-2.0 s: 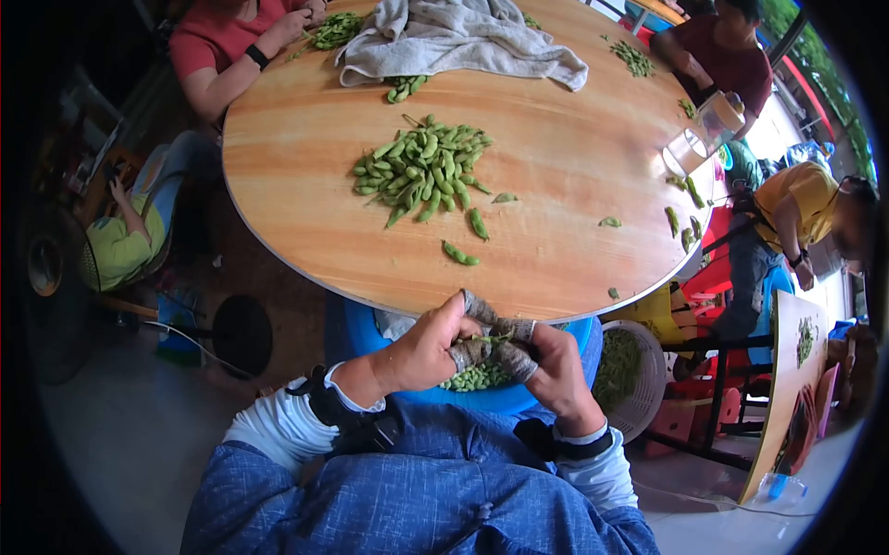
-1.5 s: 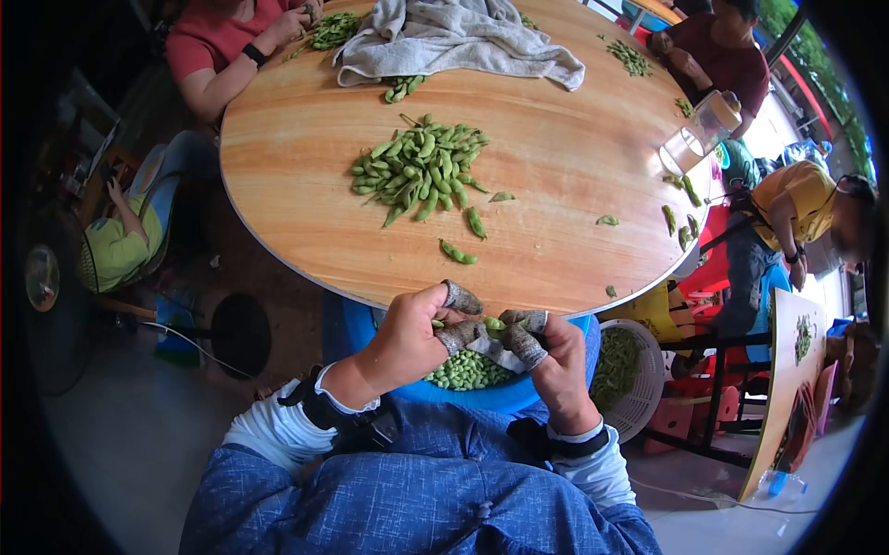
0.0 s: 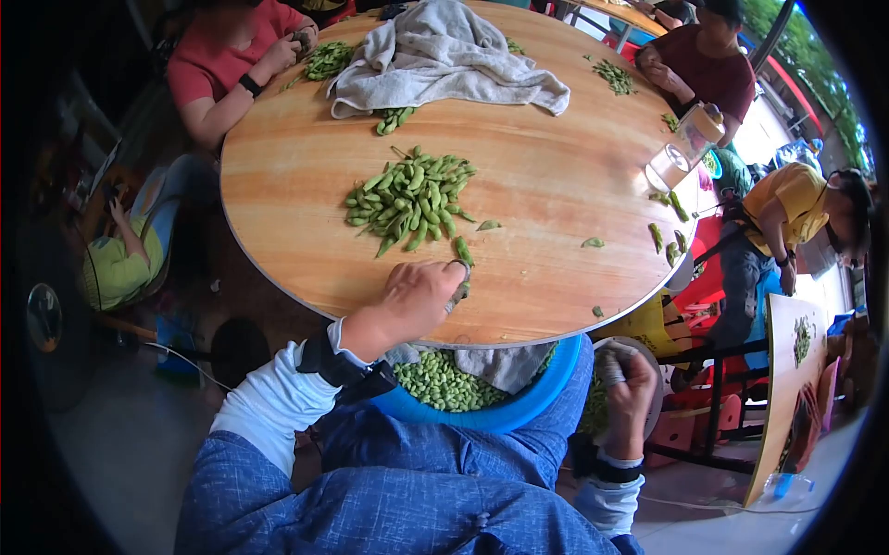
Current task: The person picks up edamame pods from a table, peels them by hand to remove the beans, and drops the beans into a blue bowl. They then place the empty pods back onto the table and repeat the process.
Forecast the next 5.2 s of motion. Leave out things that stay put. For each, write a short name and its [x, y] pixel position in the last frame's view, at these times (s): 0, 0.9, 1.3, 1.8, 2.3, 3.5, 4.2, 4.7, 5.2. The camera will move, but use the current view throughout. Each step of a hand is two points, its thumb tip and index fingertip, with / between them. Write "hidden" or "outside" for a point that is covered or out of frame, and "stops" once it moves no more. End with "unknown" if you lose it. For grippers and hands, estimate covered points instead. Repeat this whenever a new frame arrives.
green edamame pod: [457, 289] [497, 338] [495, 347] [498, 351] [498, 355] [462, 353] hidden hidden hidden
green edamame pod: [463, 250] [463, 250] [463, 250] [463, 250] [463, 250] [463, 250] [468, 255] [487, 342] [502, 348]
left hand: [457, 293]/[459, 281] [481, 338]/[488, 361] [486, 368]/[479, 355] [466, 373]/[469, 361] [460, 371]/[470, 364] [452, 364]/[474, 351] [452, 257]/[455, 249] [481, 345]/[488, 344] [493, 360]/[484, 362]
right hand: [604, 356]/[605, 345] [519, 348]/[514, 315] [513, 368]/[499, 355] [512, 368]/[499, 356] [509, 367]/[499, 354] [475, 370]/[474, 358] [574, 346]/[581, 327] [510, 347]/[499, 323] [514, 361]/[503, 350]

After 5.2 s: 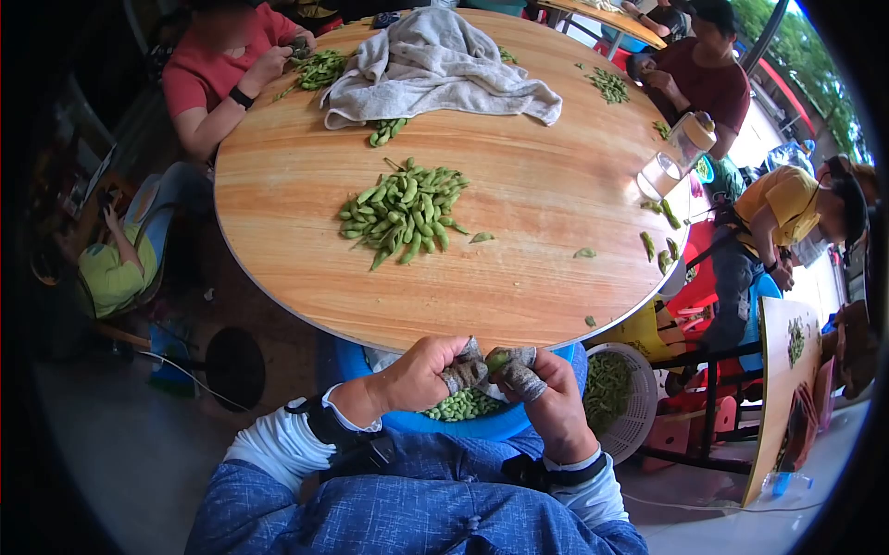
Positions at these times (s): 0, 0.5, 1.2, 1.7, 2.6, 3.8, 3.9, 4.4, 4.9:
green edamame pod: [496, 359] [493, 357] [492, 358] [490, 359] [466, 387] hidden hidden hidden hidden
green edamame pod: hidden hidden hidden hidden hidden hidden [452, 236] [484, 329] [482, 338]
left hand: [487, 372]/[479, 374] [484, 367]/[478, 374] [480, 378]/[483, 372] [465, 380]/[482, 361] [466, 394]/[468, 386] [433, 238]/[440, 229] [449, 246]/[450, 237] [471, 331]/[475, 327] [475, 337]/[475, 338]
right hand: [508, 373]/[498, 362] [501, 375]/[492, 362] [495, 376]/[490, 359] [493, 377]/[486, 357] [476, 398]/[476, 385] [560, 356]/[560, 344] [549, 355]/[547, 339] [507, 337]/[494, 333] [498, 338]/[492, 331]

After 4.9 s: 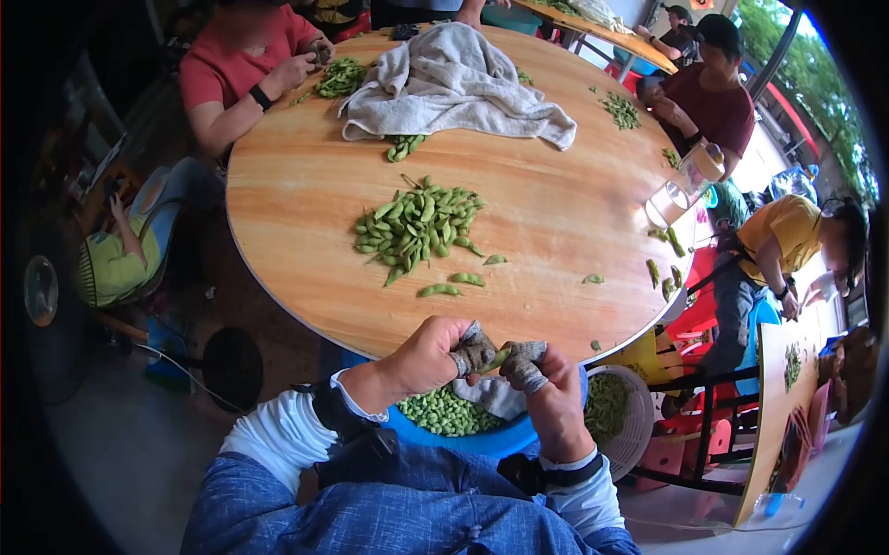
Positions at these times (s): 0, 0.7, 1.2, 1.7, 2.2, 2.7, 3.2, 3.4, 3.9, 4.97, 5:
green edamame pod: [496, 359] [496, 341] [498, 342] [496, 340] [500, 340] [493, 335] [482, 336] [489, 339] [485, 346] [568, 385] [582, 378]
left hand: [489, 359]/[488, 359] [474, 355]/[483, 340] [489, 335]/[485, 339] [480, 354]/[485, 347] [487, 339]/[480, 340] [476, 331]/[472, 329] [470, 336]/[479, 335] [472, 333]/[486, 324] [472, 341]/[480, 342] [473, 387]/[490, 384] [468, 384]/[483, 384]
right hand: [513, 361]/[506, 353] [517, 349]/[502, 338] [507, 349]/[499, 339] [511, 349]/[505, 347] [517, 344]/[509, 335] [511, 338]/[505, 339] [496, 348]/[495, 345] [511, 348]/[508, 345] [504, 355]/[502, 349] [583, 393]/[587, 379] [602, 391]/[607, 376]

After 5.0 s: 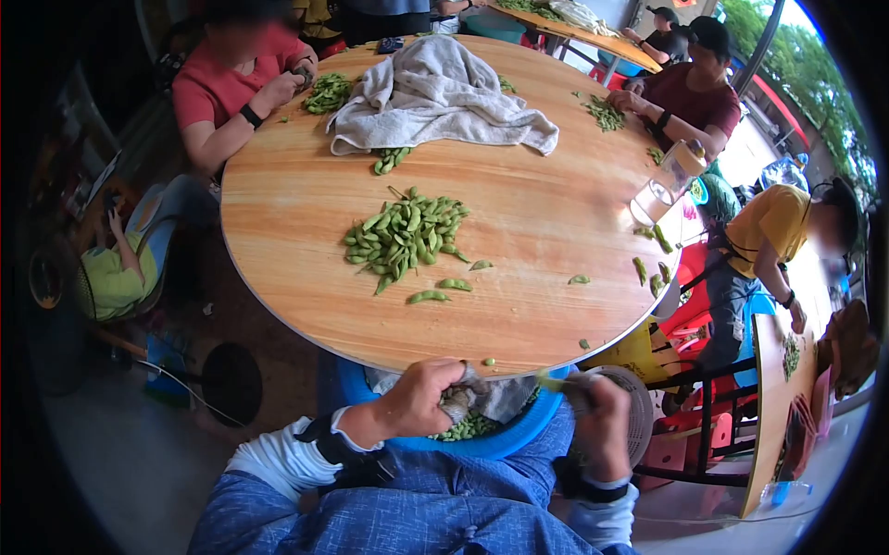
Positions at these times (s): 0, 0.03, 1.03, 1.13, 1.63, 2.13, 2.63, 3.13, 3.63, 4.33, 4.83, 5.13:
green edamame pod: hidden hidden [475, 368] [475, 370] [483, 367] [475, 364] [479, 359] [475, 358] [473, 360] [459, 368] [467, 351] [468, 352]
left hand: [461, 387]/[477, 384] [456, 385]/[470, 384] [470, 371]/[460, 386] [471, 374]/[461, 388] [475, 384]/[466, 376] [458, 359]/[466, 368] [472, 369]/[468, 369] [468, 374]/[463, 362] [458, 368]/[462, 365] [453, 367]/[463, 361] [457, 393]/[469, 357] [444, 391]/[460, 360]
right hand: [571, 390]/[574, 376] [591, 387]/[595, 372] [492, 375]/[481, 367] [491, 379]/[480, 370] [494, 369]/[484, 361] [490, 376]/[480, 366] [480, 376]/[475, 364] [487, 370]/[481, 353] [487, 366]/[477, 350] [470, 378]/[472, 366] [470, 377]/[467, 363] [471, 379]/[465, 369]

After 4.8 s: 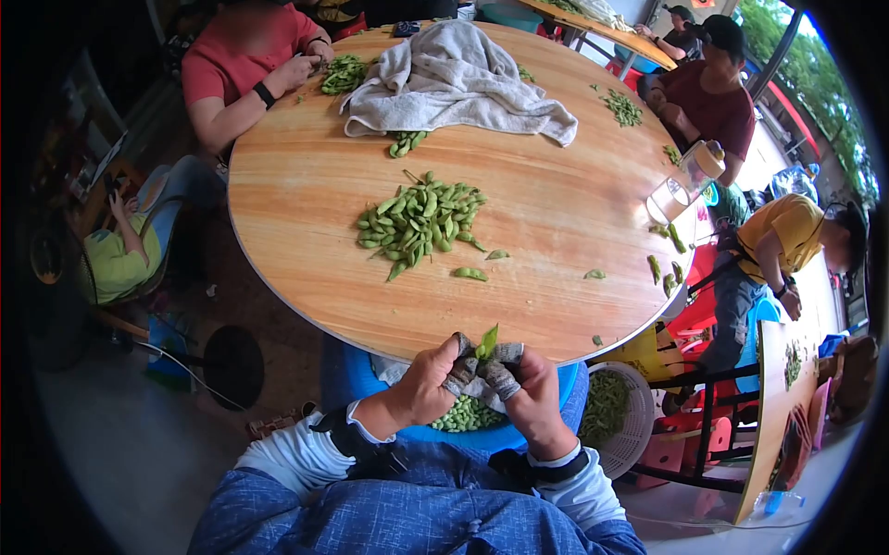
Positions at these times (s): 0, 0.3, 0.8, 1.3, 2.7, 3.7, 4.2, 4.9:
green edamame pod: [486, 344] [485, 346] [477, 359] [485, 350] [640, 295] stops
green edamame pod: [469, 273] [469, 273] [469, 273] [469, 273] [488, 292] [517, 364] [513, 359] [481, 388]
left hand: [471, 386]/[485, 349] [457, 384]/[475, 353] [464, 359]/[477, 359] [474, 369]/[484, 361] [480, 295]/[481, 297] [513, 370]/[501, 378] [485, 387]/[492, 364] [476, 401]/[482, 392]
right hand: [486, 371]/[483, 356] [486, 372]/[481, 362] [488, 384]/[484, 366] [496, 382]/[493, 362] [556, 367]/[553, 353] [521, 386]/[514, 371] [516, 370]/[512, 356] [483, 407]/[479, 390]

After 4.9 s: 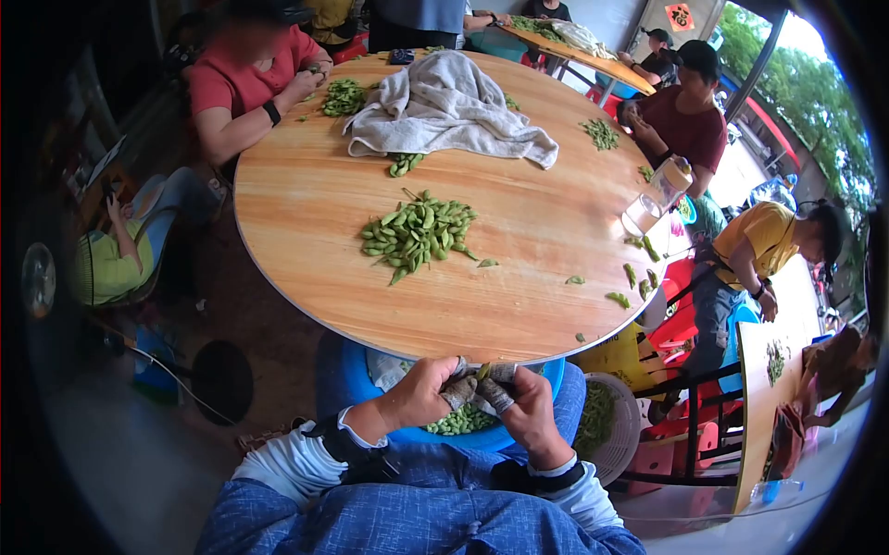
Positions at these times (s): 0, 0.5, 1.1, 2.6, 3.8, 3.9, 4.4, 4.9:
left hand: [477, 384]/[481, 376] [471, 401]/[472, 388] [476, 420]/[478, 406] [438, 254]/[435, 250] [416, 397]/[408, 390] [382, 403]/[371, 403] [365, 388]/[348, 369] [424, 322]/[418, 318]
right hand: [483, 390]/[479, 375] [483, 396]/[481, 395] [600, 390]/[601, 384] [514, 309]/[515, 297] stops

